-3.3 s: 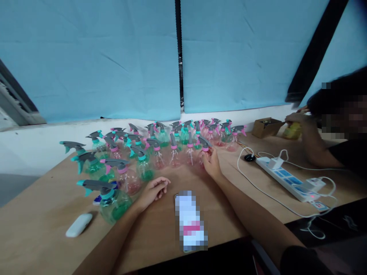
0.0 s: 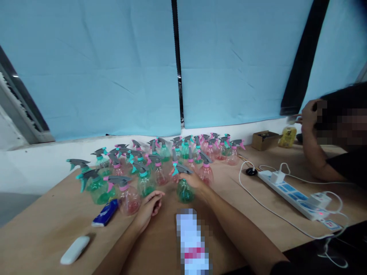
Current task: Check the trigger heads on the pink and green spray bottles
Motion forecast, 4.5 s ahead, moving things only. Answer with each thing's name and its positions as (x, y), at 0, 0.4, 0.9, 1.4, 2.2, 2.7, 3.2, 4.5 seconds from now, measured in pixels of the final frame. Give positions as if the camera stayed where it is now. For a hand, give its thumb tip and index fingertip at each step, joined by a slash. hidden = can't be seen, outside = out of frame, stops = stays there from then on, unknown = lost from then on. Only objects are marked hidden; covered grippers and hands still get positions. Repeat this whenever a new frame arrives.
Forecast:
green spray bottle with grey and teal trigger: (184, 186) (185, 187) (184, 188) (185, 187) (183, 184) (178, 183) (149, 232) (128, 208)
pink spray bottle with grey and pink trigger: (128, 197) (128, 197) (128, 197) (128, 197) (132, 197) (135, 196) (129, 188) (178, 179)
left hand: (162, 195)/(163, 196) (162, 195)/(164, 196) (162, 196)/(164, 196) (150, 191)/(152, 193) unknown
right hand: (179, 177)/(174, 174) (178, 177)/(173, 176) (180, 178)/(173, 177) (180, 178)/(173, 176) (180, 177)/(178, 173) (180, 172)/(179, 177) (146, 222)/(145, 218) (177, 172)/(177, 157)

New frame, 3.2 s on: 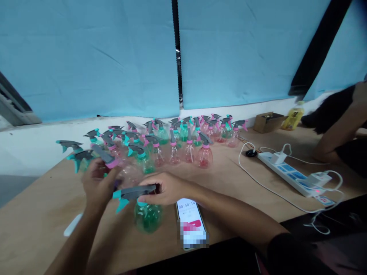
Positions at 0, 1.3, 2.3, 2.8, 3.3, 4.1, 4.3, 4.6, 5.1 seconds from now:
green spray bottle with grey and teal trigger: (146, 210) (124, 189) stops
pink spray bottle with grey and pink trigger: (122, 170) (175, 160) (180, 166) (180, 165) (181, 165) (181, 165) (181, 165) (181, 165) (181, 162)
left hand: (119, 162)/(109, 159) (173, 154)/(172, 151) (173, 170)/(171, 172) (171, 169)/(170, 171) (164, 165)/(163, 167) (165, 166)/(165, 168) (165, 166)/(165, 168) (166, 166)/(166, 169) (167, 167)/(167, 171)
right hand: (141, 203)/(140, 198) (174, 153)/(174, 137) (174, 157)/(171, 156) (175, 158)/(170, 157) (176, 158)/(168, 154) (176, 158)/(169, 155) (176, 158)/(169, 156) (175, 158)/(168, 156) (177, 152)/(175, 150)

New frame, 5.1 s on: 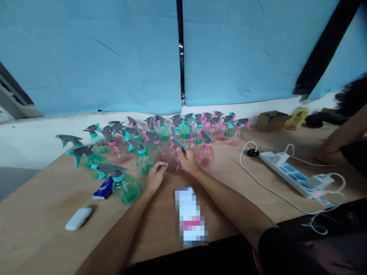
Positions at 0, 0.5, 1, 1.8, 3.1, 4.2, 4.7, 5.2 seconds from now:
pink spray bottle with grey and pink trigger: (181, 160) (162, 146) (131, 157) (129, 176) stops
green spray bottle with grey and teal trigger: (144, 159) (144, 159) (144, 159) hidden (149, 151) (174, 164) stops
right hand: (178, 150)/(175, 147) (163, 131)/(162, 136) (125, 145)/(132, 148) (117, 168)/(128, 168) (150, 135)/(151, 135) (169, 153)/(168, 147) (168, 156)/(160, 153) (170, 157)/(162, 154)

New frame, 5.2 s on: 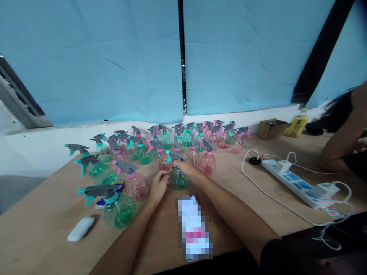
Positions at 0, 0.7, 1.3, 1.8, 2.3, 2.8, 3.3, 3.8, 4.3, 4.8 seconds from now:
green spray bottle with grey and teal trigger: (178, 173) (178, 173) (180, 174) (180, 174) (178, 171) (166, 172) (161, 171) (152, 171) (143, 166) (143, 166)
pink spray bottle with grey and pink trigger: (162, 156) (162, 156) (162, 156) (162, 156) (162, 156) (162, 156) (162, 156) (162, 156) (162, 156) (155, 160)
left hand: (169, 174)/(169, 178) (169, 173)/(170, 177) (170, 174)/(170, 178) (167, 172)/(168, 177) (172, 182)/(176, 184) (178, 186)/(181, 190) (177, 184)/(177, 191) (173, 177)/(173, 187) (162, 171)/(161, 167) (161, 171)/(158, 169)
right hand: (174, 165)/(166, 162) (174, 165)/(166, 163) (174, 166)/(166, 164) (174, 165)/(167, 164) (172, 163)/(171, 158) (166, 173)/(165, 163) (164, 173)/(164, 164) (165, 170)/(162, 168) (163, 155)/(158, 152) (154, 150)/(156, 144)

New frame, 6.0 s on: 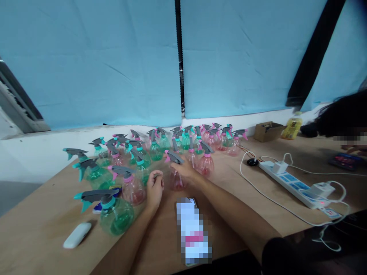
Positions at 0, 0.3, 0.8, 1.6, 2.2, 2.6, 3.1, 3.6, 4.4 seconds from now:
pink spray bottle with grey and pink trigger: (178, 172) (180, 174) (179, 175) (179, 176) (180, 175) (178, 175) (172, 172) (167, 170) (158, 164)
pink spray bottle with grey and pink trigger: (175, 147) (175, 147) (175, 147) (175, 147) (175, 147) (175, 147) (175, 147) (175, 147) (174, 159)
left hand: (162, 174)/(161, 174) (162, 174)/(163, 175) (165, 175)/(165, 175) (166, 175)/(167, 176) (166, 175)/(167, 176) (169, 176)/(169, 178) (177, 183)/(179, 188) (172, 182)/(173, 189) (166, 177)/(163, 175)
right hand: (171, 164)/(166, 158) (174, 166)/(168, 165) (174, 167)/(168, 166) (175, 168)/(170, 167) (174, 167)/(168, 165) (173, 166)/(168, 162) unknown

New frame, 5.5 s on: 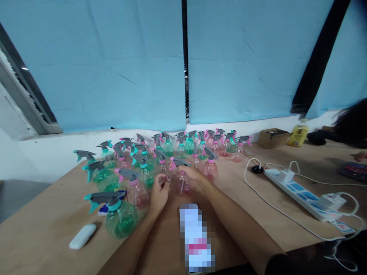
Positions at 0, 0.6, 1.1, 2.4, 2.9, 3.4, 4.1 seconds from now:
pink spray bottle with grey and pink trigger: (182, 179) (184, 180) (184, 180) (184, 172) (179, 168) (179, 164) (179, 164)
left hand: (169, 180)/(167, 177) (173, 182)/(173, 183) (174, 184)/(175, 184) (181, 188)/(182, 185) (183, 188)/(182, 177) (183, 185)/(178, 173) (182, 185)/(180, 174)
right hand: (179, 169)/(172, 166) (181, 170)/(176, 171) (181, 170)/(176, 171) (180, 164)/(177, 159) (181, 171)/(181, 156) (195, 167)/(192, 156) (191, 167)/(191, 154)

